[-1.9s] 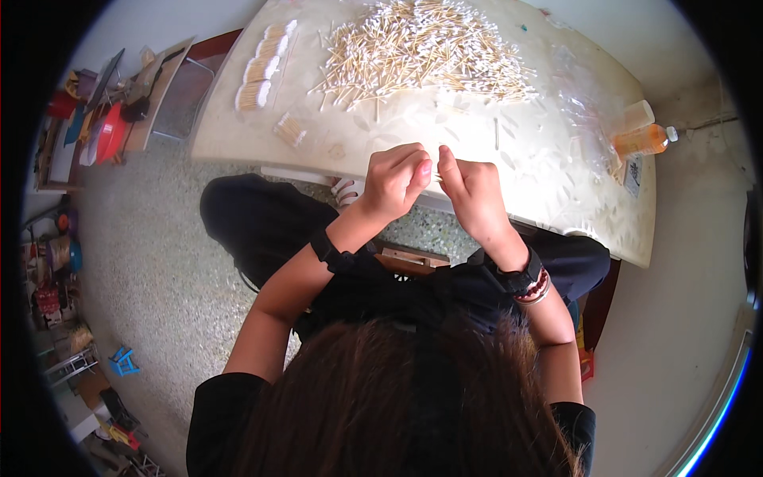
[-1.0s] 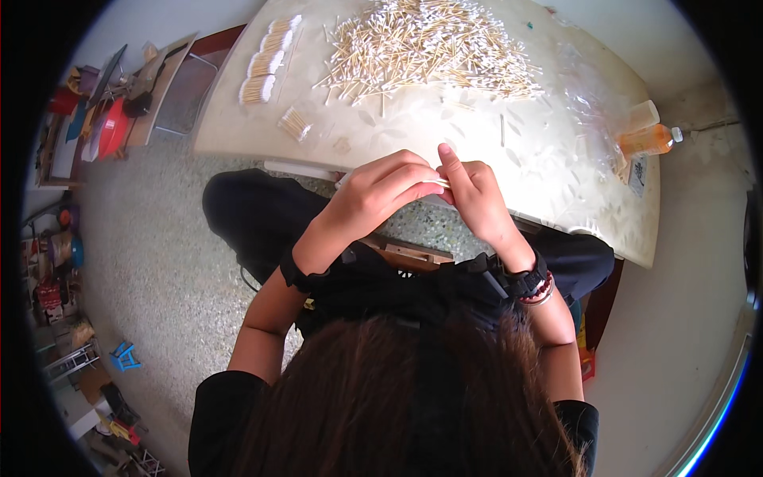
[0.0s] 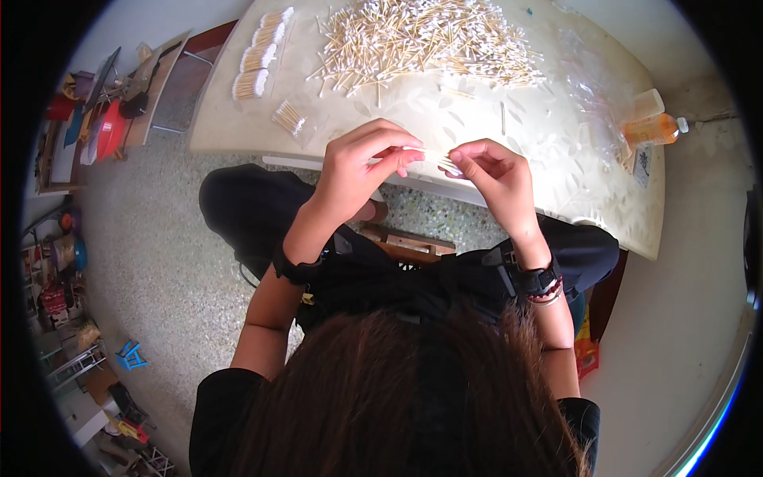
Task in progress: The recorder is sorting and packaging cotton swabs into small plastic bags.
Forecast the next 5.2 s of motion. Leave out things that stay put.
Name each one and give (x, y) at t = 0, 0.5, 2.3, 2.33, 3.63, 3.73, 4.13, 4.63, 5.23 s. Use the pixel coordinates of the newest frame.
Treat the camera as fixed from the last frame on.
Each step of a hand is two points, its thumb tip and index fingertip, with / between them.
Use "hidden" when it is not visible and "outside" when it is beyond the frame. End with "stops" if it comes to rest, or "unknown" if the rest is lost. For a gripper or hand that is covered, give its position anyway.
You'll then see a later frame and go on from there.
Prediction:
small clear plastic bag of cotton swabs: (290, 118) (290, 118) (290, 118) (290, 118) (297, 116) (296, 118) (356, 138) (375, 142) (383, 147)
small bunch of cotton swabs: (439, 160) (437, 151) hidden hidden (424, 191) (423, 190) (429, 138) (424, 139) hidden
left hand: (410, 154)/(417, 145) (407, 143)/(412, 134) (439, 152)/(466, 122) (448, 157)/(469, 128) (313, 127)/(309, 124) (312, 130)/(310, 126) (394, 144)/(394, 118) (409, 145)/(412, 118) (367, 151)/(372, 143)
right hand: (457, 159)/(452, 152) (448, 167)/(453, 150) (421, 164)/(427, 196) (423, 166)/(426, 195) (426, 177)/(434, 207) (425, 176)/(433, 207) (436, 128)/(434, 150) (430, 130)/(430, 121) (428, 130)/(430, 116)

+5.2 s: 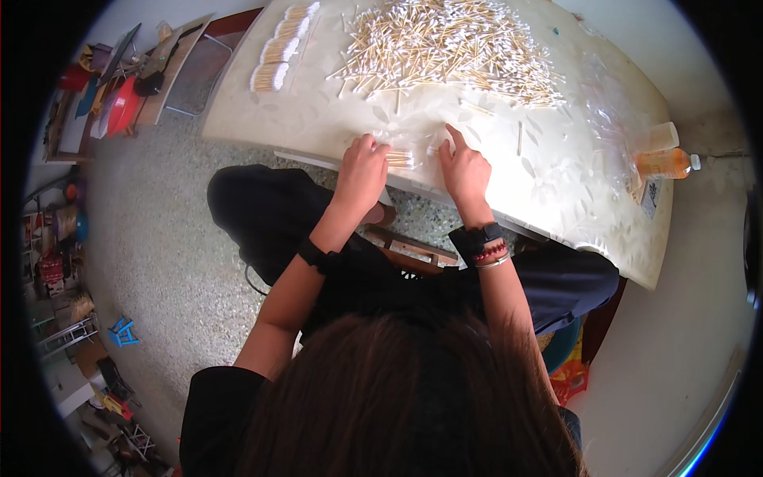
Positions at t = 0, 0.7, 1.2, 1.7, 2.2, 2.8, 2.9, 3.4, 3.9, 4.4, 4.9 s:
small clear plastic bag of cotton swabs: (399, 156) (412, 157) (419, 154) (402, 152) stops
left hand: (382, 157)/(388, 149) (429, 156)/(422, 149) (432, 147)/(429, 142) (396, 153)/(402, 145) (412, 157)/(416, 134) (416, 166)/(414, 136) (416, 166)/(414, 136) (418, 167)/(415, 137) (423, 174)/(425, 140) (424, 175)/(423, 139) (424, 177)/(419, 138)
right hand: (445, 143)/(448, 128) (445, 145)/(451, 127) (445, 145)/(447, 120) (441, 141)/(446, 116) (431, 140)/(439, 113) (444, 156)/(442, 144) (444, 162)/(441, 150) (445, 165)/(442, 152) (439, 157)/(438, 147) stops

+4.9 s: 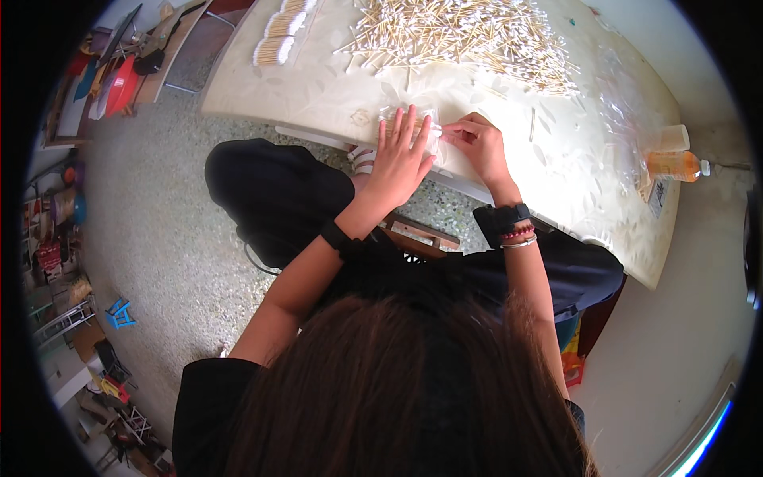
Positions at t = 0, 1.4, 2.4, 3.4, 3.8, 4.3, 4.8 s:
left hand: (433, 157)/(429, 117) (399, 146)/(401, 117) (407, 159)/(399, 118) unknown
right hand: (445, 137)/(447, 126) (430, 129)/(428, 122) (435, 140)/(432, 133) (434, 133)/(435, 127) (436, 139)/(433, 132) (432, 145)/(438, 142) (448, 136)/(442, 128)

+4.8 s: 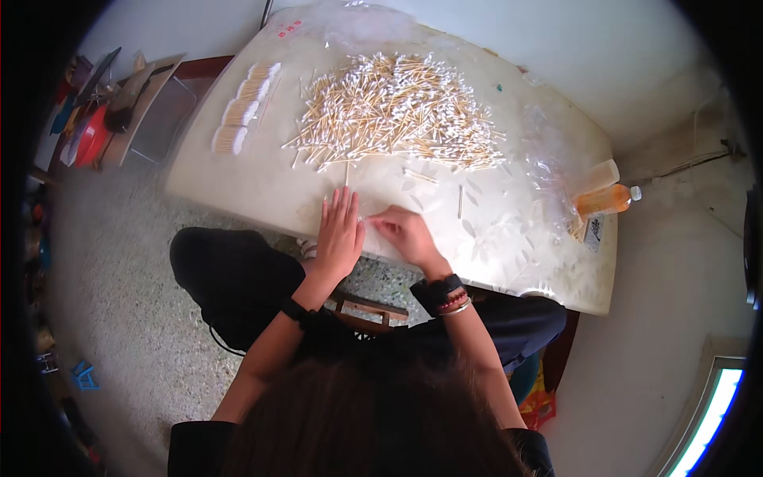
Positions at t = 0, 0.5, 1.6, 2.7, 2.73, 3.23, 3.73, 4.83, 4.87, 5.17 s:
small clear plastic bag of cotton swabs: (353, 219) (352, 218) (277, 200) stops
handful of cotton swabs: hidden hidden hidden (442, 56) (443, 55) (456, 70) (443, 200) hidden hidden hidden
left hand: (361, 227)/(355, 194) (355, 218)/(352, 191) (376, 205)/(365, 171) (377, 206)/(373, 174) (377, 206)/(373, 174) (375, 205)/(373, 173) (376, 201)/(378, 172) (409, 214)/(427, 199) (407, 215)/(426, 200) (415, 226)/(428, 196)
right hand: (385, 220)/(379, 214) (463, 168)/(462, 163) (475, 193)/(477, 182) (432, 57)/(434, 60) (435, 55)/(434, 58) (461, 54)/(458, 61) (426, 186)/(424, 186) (394, 199)/(395, 189) (393, 200)/(393, 190) (390, 214)/(392, 206)

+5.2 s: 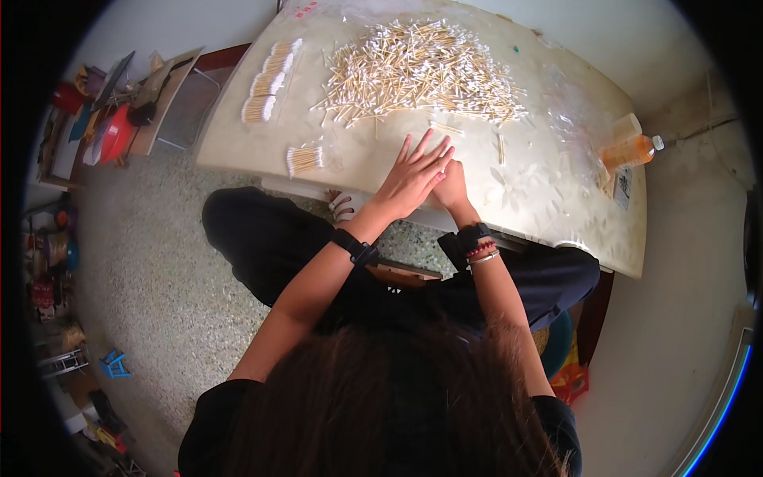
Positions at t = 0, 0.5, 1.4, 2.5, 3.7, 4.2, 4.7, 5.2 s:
left hand: (443, 176)/(454, 146) (448, 157)/(453, 130) (432, 155)/(435, 152) (435, 180)/(439, 149) (437, 173)/(443, 142) (444, 163)/(445, 133) (437, 181)/(438, 144) (442, 169)/(439, 135)
right hand: (419, 170)/(420, 163) (431, 160)/(451, 128) (447, 165)/(446, 153) (440, 182)/(447, 150) (430, 181)/(453, 148) (432, 187)/(452, 155) (433, 187)/(455, 151) (434, 176)/(457, 142)

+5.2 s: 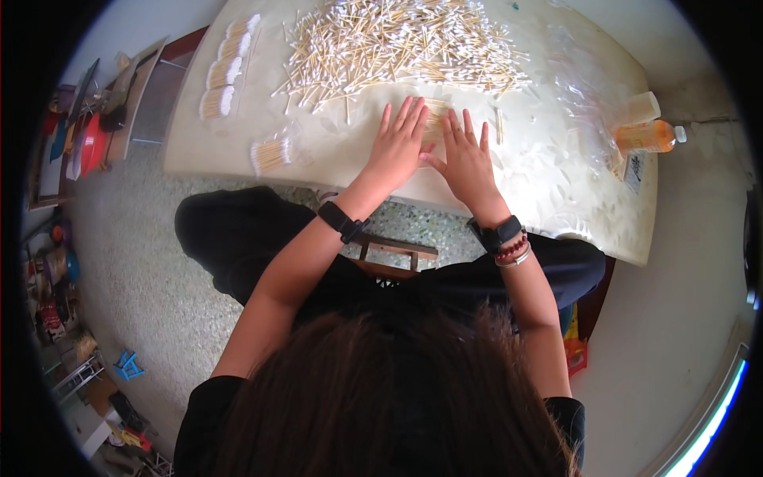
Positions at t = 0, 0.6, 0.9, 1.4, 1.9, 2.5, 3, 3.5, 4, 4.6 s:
handful of cotton swabs: (434, 123) (434, 134) (433, 138) (437, 132) (436, 127) (440, 124) (435, 124) (426, 123) stops
left hand: (431, 148)/(425, 108) (430, 151)/(429, 117) (428, 159)/(424, 127) (424, 137)/(429, 111) (425, 128)/(436, 104) (425, 132)/(440, 106) (415, 132)/(436, 108) (413, 142)/(407, 110) (428, 161)/(429, 129) (414, 134)/(408, 103)
right hand: (420, 157)/(446, 115) (428, 172)/(442, 132) unknown

